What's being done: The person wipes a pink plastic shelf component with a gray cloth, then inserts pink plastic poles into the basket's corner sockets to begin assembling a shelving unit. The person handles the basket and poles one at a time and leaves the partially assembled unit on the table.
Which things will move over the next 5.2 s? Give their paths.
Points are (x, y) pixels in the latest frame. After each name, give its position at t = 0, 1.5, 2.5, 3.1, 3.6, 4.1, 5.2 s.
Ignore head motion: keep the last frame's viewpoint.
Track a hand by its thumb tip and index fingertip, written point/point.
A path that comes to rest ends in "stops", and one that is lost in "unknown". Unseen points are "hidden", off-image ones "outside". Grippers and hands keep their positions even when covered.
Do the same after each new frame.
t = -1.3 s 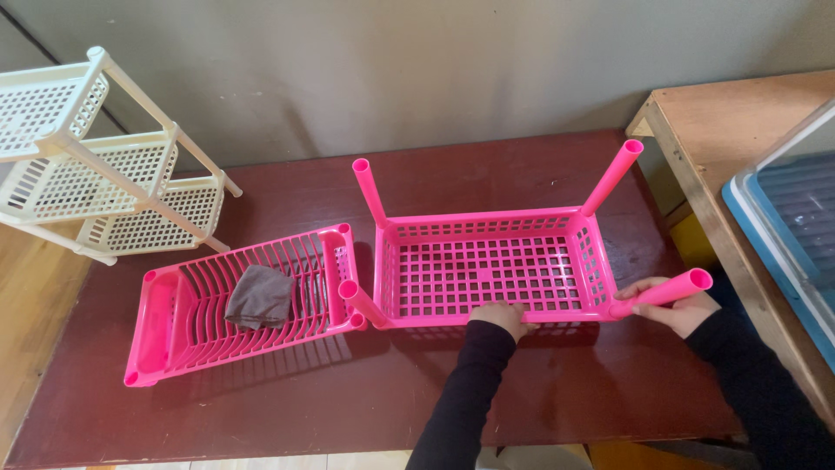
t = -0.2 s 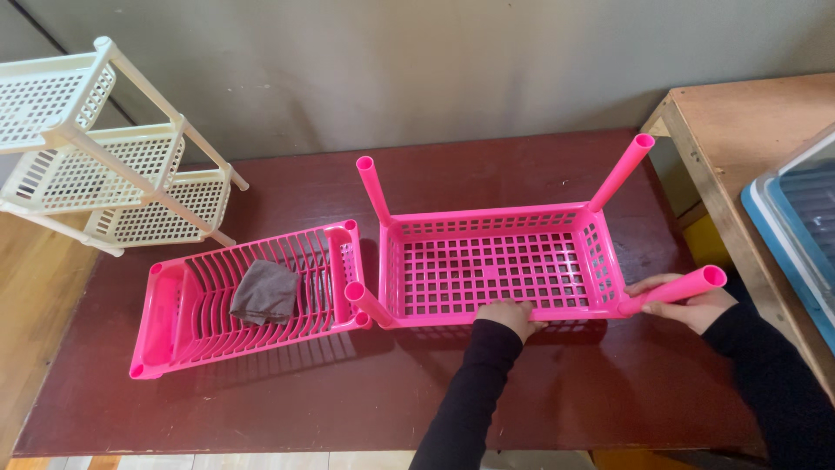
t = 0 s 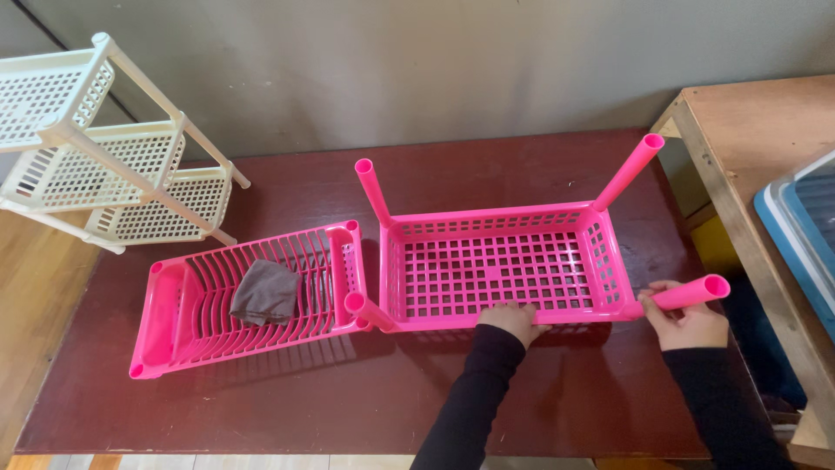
pink lattice basket with poles: (496, 272) (541, 241) stops
pink slatted rack tray: (250, 302) (250, 302) (289, 302) (297, 307) (301, 305) stops
left hand: (548, 328)/(526, 313) (439, 323)/(447, 307) (300, 334)/(299, 319) (259, 320)/(234, 288) (249, 327)/(232, 302) (248, 326)/(240, 313) (240, 326)/(240, 317)
right hand: (641, 300)/(648, 286) (607, 308)/(652, 284) (406, 318)/(415, 296) (368, 348)/(387, 297) (368, 343)/(391, 294) (369, 340)/(391, 295) (376, 339)/(395, 298)

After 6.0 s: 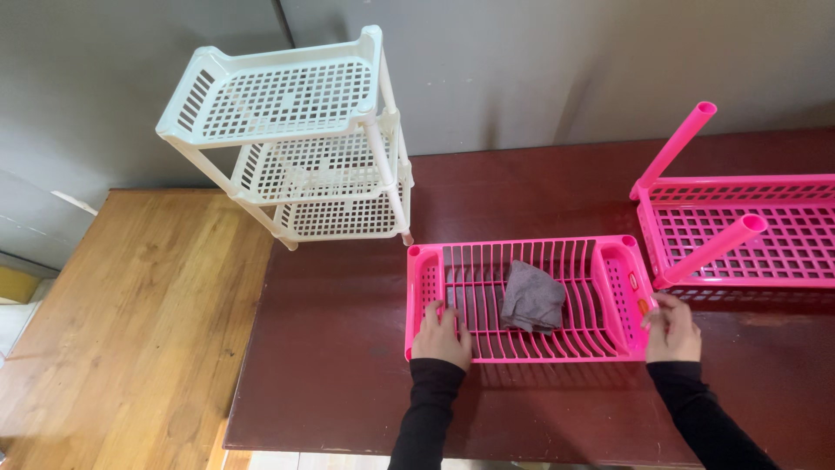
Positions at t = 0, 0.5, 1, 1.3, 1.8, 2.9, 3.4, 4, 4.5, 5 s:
pink slatted rack tray: (527, 300) (530, 301) (525, 304) (522, 305) (519, 298) (532, 317) stops
small pink cap: hidden (710, 322) (702, 326) (702, 320) (689, 326) stops
small pink cap: hidden hidden hidden hidden (709, 322) (693, 308) stops
small pink cap: hidden hidden hidden hidden hidden (438, 354) hidden hidden hidden (540, 313)
left hand: (462, 326)/(455, 317) (460, 326)/(454, 315) (456, 328)/(451, 317) (453, 329)/(450, 318) (455, 328)/(452, 319) (415, 325)/(416, 312) (419, 336)/(417, 319) (418, 335)/(416, 319) (417, 334)/(415, 320) (422, 329)/(419, 313)
right hand: (657, 314)/(658, 300) (688, 322)/(685, 309) (688, 334)/(670, 311) (690, 327)/(683, 303) (707, 329)/(702, 303) (445, 378)/(441, 333) (441, 382)/(431, 342) (438, 380)/(428, 352) (417, 369)/(435, 354) (524, 311)/(534, 321)

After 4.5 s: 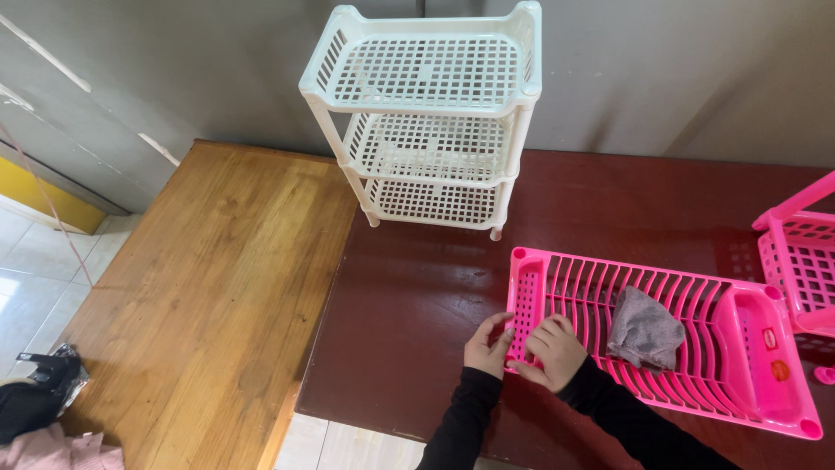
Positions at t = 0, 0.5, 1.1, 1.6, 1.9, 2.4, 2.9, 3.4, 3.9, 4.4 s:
gray cloth: (645, 330) (645, 330) (645, 330) (645, 330) (645, 330) (649, 313) (637, 321) (656, 332) (678, 306) (622, 329)
small pink cap: hidden (664, 332) outside outside outside outside stops
left hand: (512, 331)/(510, 316) (518, 326)/(518, 309) (740, 411)/(748, 402) (745, 416)/(747, 403) (744, 416)/(746, 403) (662, 338)/(652, 315) (630, 321)/(601, 308) (649, 322)/(625, 294) (619, 331)/(614, 316) (583, 330)/(582, 314)
right hand: (512, 367)/(532, 355) (631, 325)/(638, 338) (822, 396)/(824, 385) (809, 394)/(823, 365) (827, 390)/outside (829, 385)/outside (799, 357)/(799, 342) (675, 340)/(659, 313) (734, 289)/(721, 285) (652, 320)/(660, 301)

